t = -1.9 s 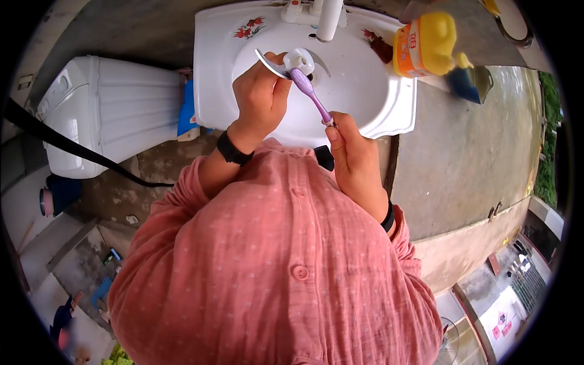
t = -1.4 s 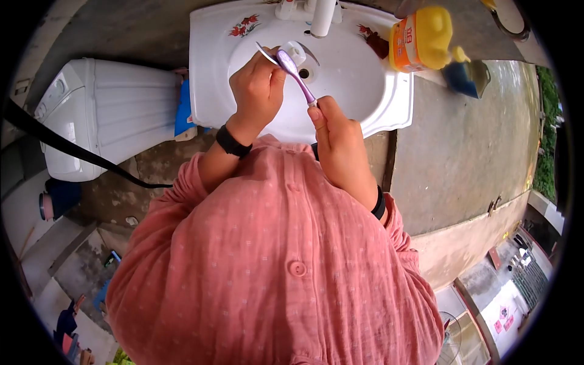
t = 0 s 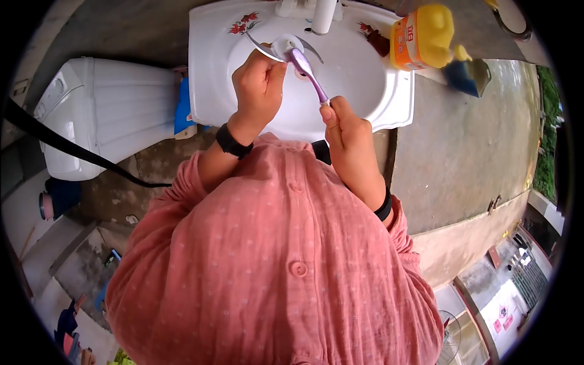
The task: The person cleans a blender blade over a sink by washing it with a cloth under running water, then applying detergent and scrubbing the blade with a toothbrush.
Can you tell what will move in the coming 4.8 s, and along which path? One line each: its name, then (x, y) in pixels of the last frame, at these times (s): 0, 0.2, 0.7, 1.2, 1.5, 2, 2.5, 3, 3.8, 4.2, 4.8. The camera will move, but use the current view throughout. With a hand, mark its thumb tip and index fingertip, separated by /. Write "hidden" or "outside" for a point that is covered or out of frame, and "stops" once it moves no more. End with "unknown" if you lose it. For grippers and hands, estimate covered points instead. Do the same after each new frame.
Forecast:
blender blade with white shaft: (286, 47) (282, 49) (280, 57) (280, 56) (286, 56) (272, 70) (276, 72) (274, 67) (284, 73) (270, 64) (278, 75)
purple toothbrush: (313, 80) (340, 79) (312, 81) (353, 65) (338, 76) (297, 84) (302, 85) (301, 81) (304, 75) (310, 83) (322, 66)
left hand: (285, 61)/(280, 58) (282, 59)/(278, 54) (286, 67)/(281, 58) (282, 67)/(286, 65) (277, 62)/(293, 68) (270, 67)/(268, 86) (274, 65)/(266, 84) (274, 60)/(267, 80) (270, 60)/(279, 73) (262, 62)/(267, 51) (274, 66)/(271, 58)
right hand: (324, 112)/(331, 121) (341, 114)/(340, 114) (329, 114)/(329, 112) (358, 102)/(351, 108) (353, 100)/(351, 107) (319, 106)/(329, 115) (323, 109)/(333, 115) (322, 104)/(334, 110) (322, 100)/(335, 105) (332, 105)/(337, 114) (333, 98)/(337, 108)

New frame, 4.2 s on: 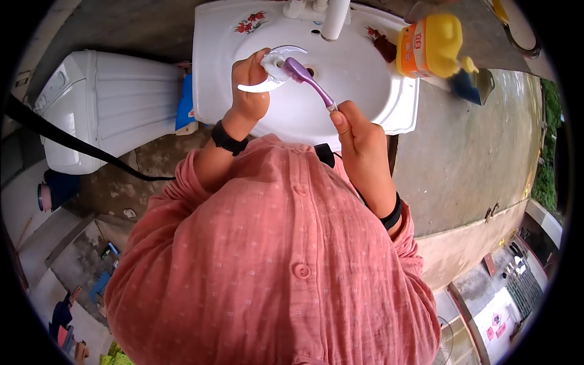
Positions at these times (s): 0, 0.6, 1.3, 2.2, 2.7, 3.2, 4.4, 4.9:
blender blade with white shaft: (276, 66) (284, 77) (276, 87) (274, 78) (291, 90) (297, 50) (295, 55) (295, 59)
purple toothbrush: (316, 87) (329, 71) (319, 81) (321, 87) (311, 86) (361, 85) (331, 85) (339, 87)
left hand: (268, 63)/(273, 52) (280, 69)/(278, 60) (281, 78)/(275, 63) (272, 67)/(280, 64) (284, 73)/(281, 70) (286, 57)/(288, 57) (300, 67)/(298, 74) (295, 69)/(298, 76)
right hand: (337, 111)/(341, 119) (338, 103)/(341, 113) (334, 112)/(343, 120) (335, 119)/(342, 128) (328, 119)/(340, 129) (364, 119)/(362, 122) (333, 116)/(340, 122) (341, 117)/(346, 119)

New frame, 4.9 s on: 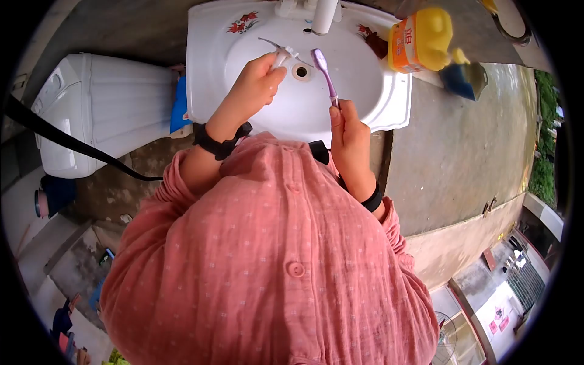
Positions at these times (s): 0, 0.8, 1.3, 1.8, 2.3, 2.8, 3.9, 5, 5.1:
blender blade with white shaft: (284, 55) (217, 83) (212, 84) (210, 89) (209, 85) (213, 91) (212, 95) stops
purple toothbrush: (328, 81) (249, 84) (235, 89) (231, 92) (238, 83) (232, 92) (226, 94) (235, 100) (237, 103)
left hand: (284, 65)/(287, 72) (217, 83)/(212, 82) (214, 84)/(211, 83) (212, 88)/(210, 87) (214, 86)/(211, 84) (205, 81)/(216, 85) (197, 89)/(209, 99) (202, 86)/(214, 92) (200, 84)/(211, 92)
right hand: (331, 111)/(336, 113) (260, 96)/(262, 95) (249, 99)/(254, 101) (244, 102)/(249, 101) (251, 96)/(257, 96) (245, 103)/(250, 101) (242, 100)/(243, 99) (247, 113)/(253, 111) (249, 119)/(254, 116)

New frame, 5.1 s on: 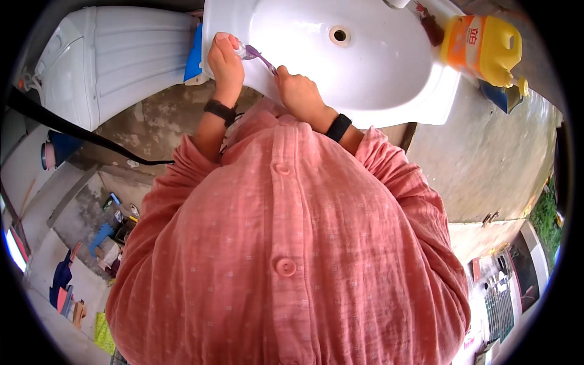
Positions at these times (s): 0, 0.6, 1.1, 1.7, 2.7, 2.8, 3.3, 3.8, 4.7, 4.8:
blender blade with white shaft: (240, 50) (256, 57) (264, 52) (241, 56) (231, 51) (230, 50) (230, 51) (229, 53) stops
purple toothbrush: (265, 61) (276, 55) (292, 48) (269, 60) (262, 63) (261, 63) (256, 60) (262, 65) (247, 58) (259, 64)
left hand: (221, 36)/(235, 46) (247, 39)/(235, 44) (251, 60)/(246, 55) (232, 60)/(230, 55) (231, 50)/(227, 54) (231, 49)/(225, 54) (230, 49)/(224, 54) (230, 49)/(223, 56) stops
right hand: (276, 81)/(282, 78) (287, 80)/(294, 77) (301, 70)/(311, 71) (284, 76)/(292, 75) (279, 80)/(283, 77) (282, 83)/(283, 77) (277, 80)/(278, 74) (281, 86)/(281, 80) (272, 78)/(274, 73) (280, 81)/(281, 76)

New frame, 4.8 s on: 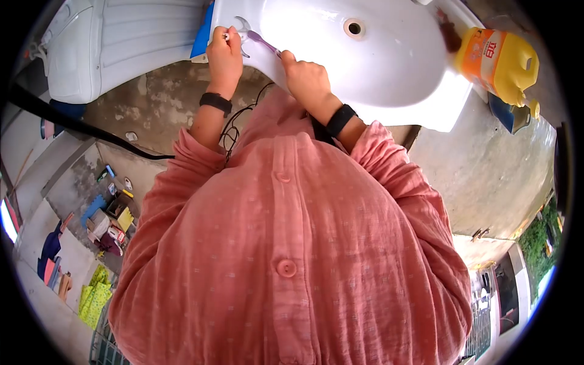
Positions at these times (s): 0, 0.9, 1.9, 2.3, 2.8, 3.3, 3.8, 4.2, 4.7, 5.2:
blender blade with white shaft: (237, 34) (245, 29) (258, 28) (259, 28) (260, 29) (256, 29) (246, 27) (254, 27) stops
purple toothbrush: (268, 46) (286, 11) (281, 38) (277, 38) (278, 43) (294, 39) (282, 34) (264, 42) (271, 38) (276, 33)
left hand: (235, 28)/(231, 37) (242, 31)/(238, 31) (253, 27)/(246, 24) (255, 27)/(248, 24) (257, 25)/(249, 24) (256, 22)/(243, 23) (236, 27)/(243, 36) (247, 36)/(251, 41) (250, 40)/(250, 45) (252, 38)/(252, 42)
right hand: (288, 66)/(290, 60) (290, 34)/(299, 39) (292, 60)/(299, 60) (291, 62)/(298, 61) (292, 67)/(297, 66) (301, 63)/(311, 66) (295, 55)/(305, 59) (284, 61)/(289, 61) (282, 60)/(288, 60) (288, 52)/(296, 54)

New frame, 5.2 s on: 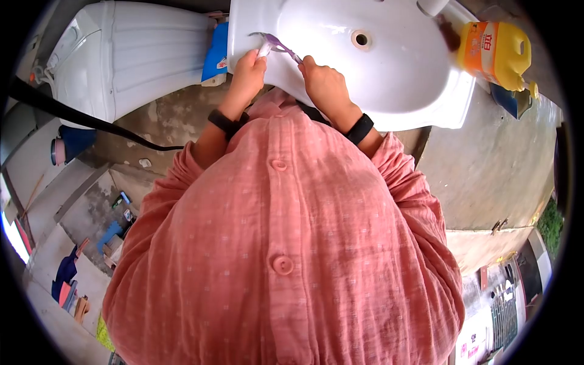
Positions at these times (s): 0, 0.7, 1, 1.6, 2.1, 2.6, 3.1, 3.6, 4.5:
blender blade with white shaft: (266, 47) (259, 42) (257, 42) (265, 25) (275, 28) (269, 26) (264, 27) (268, 25) (257, 26)
purple toothbrush: (288, 51) (278, 60) (281, 56) (295, 43) (281, 49) (287, 41) (282, 43) (293, 32) (292, 38)
left hand: (265, 57)/(265, 61) (258, 50)/(258, 61) (255, 50)/(257, 61) (267, 42)/(265, 34) (274, 47)/(273, 49) (271, 41)/(269, 49) (264, 42)/(264, 41) (268, 43)/(265, 36) (248, 32)/(268, 35)
right hand: (302, 69)/(310, 70) (290, 74)/(295, 82) (293, 73)/(301, 82) (306, 70)/(306, 77) (300, 67)/(309, 69) (304, 64)/(314, 67) (297, 67)/(307, 68) (305, 56)/(316, 61) (306, 63)/(316, 66)

